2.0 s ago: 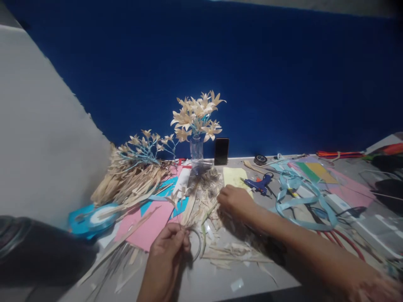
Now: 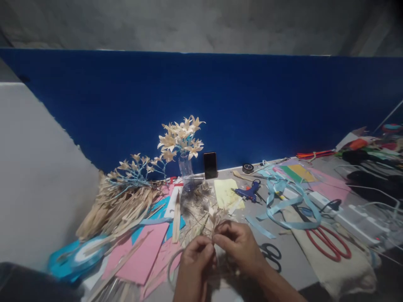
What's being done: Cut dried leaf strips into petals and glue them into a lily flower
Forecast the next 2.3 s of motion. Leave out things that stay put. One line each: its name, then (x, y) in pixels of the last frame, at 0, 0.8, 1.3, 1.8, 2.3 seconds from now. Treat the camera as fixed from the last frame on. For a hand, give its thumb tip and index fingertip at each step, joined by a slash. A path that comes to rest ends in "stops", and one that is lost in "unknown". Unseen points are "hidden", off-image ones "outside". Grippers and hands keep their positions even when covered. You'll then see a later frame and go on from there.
small dried-leaf flower on a stem: (212, 220) (199, 232) (205, 233) (209, 231) (207, 236)
cream dried-leaf lily flower: (222, 218) (210, 224) (214, 235) (217, 234) (212, 235)
left hand: (213, 244)/(210, 250) (200, 244)/(201, 252) (205, 244)/(206, 249) (208, 247)/(210, 253) (207, 250)/(211, 252)
right hand: (214, 239)/(216, 244) (205, 236)/(207, 241) (208, 242)/(209, 243) (208, 243)/(216, 260) (213, 242)/(214, 247)

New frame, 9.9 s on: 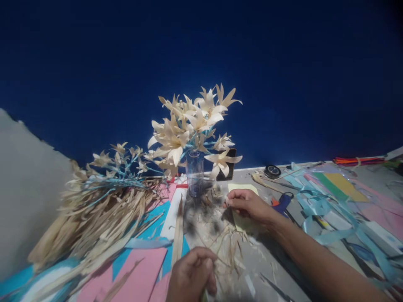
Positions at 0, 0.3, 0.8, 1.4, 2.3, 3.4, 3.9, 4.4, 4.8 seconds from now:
thin dried-leaf stem: hidden (217, 258) (224, 256) outside (216, 256) (207, 273) outside outside outside
right hand: (224, 201)/(226, 205) (225, 267)/(220, 252) (239, 268)/(234, 261) (232, 198)/(228, 200) outside outside outside outside outside

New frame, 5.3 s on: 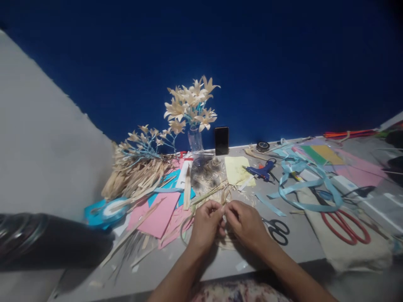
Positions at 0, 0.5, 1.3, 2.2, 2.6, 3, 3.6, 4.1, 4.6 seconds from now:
thin dried-leaf stem: (224, 218) (225, 214) hidden (208, 203) (216, 193) (217, 195) hidden hidden hidden
narrow dried leaf strip: hidden hidden (240, 210) (214, 213) (219, 211) (220, 214) (230, 190) (228, 192) (226, 198)
right hand: (228, 209)/(230, 219) (229, 208)/(230, 218) (238, 192)/(237, 199) (210, 207)/(213, 217) (218, 205)/(220, 217) (219, 209)/(222, 219) (232, 190)/(234, 199) (231, 191)/(231, 196) (229, 196)/(227, 204)

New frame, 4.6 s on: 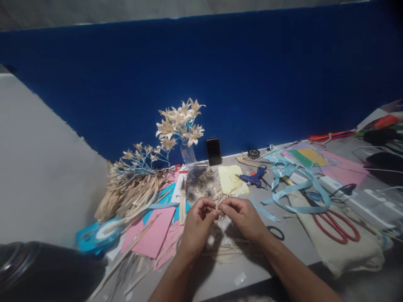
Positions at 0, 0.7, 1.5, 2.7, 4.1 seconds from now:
narrow dried leaf strip: (218, 209) (217, 211) (215, 211) (215, 214) (209, 225)
left hand: (219, 210)/(215, 208) (219, 206)/(215, 204) (214, 212)/(216, 211) (212, 208)/(211, 214) (195, 203)/(198, 209)
right hand: (221, 207)/(219, 215) (219, 212)/(220, 219) (218, 212)/(217, 217) (217, 214)/(218, 211) (216, 219)/(218, 226)

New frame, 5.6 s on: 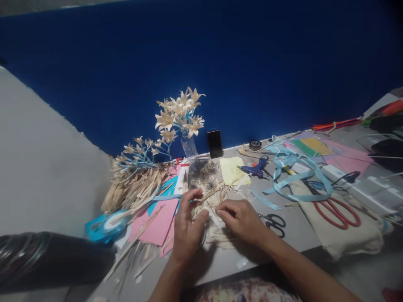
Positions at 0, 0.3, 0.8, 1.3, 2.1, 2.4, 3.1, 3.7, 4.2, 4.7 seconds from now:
narrow dried leaf strip: (215, 217) (215, 213) (216, 216) (215, 217) (211, 218) (210, 223) (213, 228) (219, 233) (223, 206) (223, 211)
left hand: (206, 206)/(202, 191) (216, 213)/(222, 208) (214, 214)/(216, 219) (209, 214)/(210, 218) (212, 220)/(208, 221) (213, 225)/(210, 223) (213, 226)/(211, 231) (217, 215)/(216, 213) (225, 201)/(221, 205) (223, 204)/(220, 207)
right hand: (218, 211)/(218, 219) (221, 212)/(221, 219) (223, 215)/(224, 221) (223, 213)/(220, 219) (214, 220)/(210, 225) (214, 225)/(214, 234) (214, 228)/(215, 239) (212, 217)/(215, 224) (222, 210)/(223, 216) (225, 213)/(227, 224)

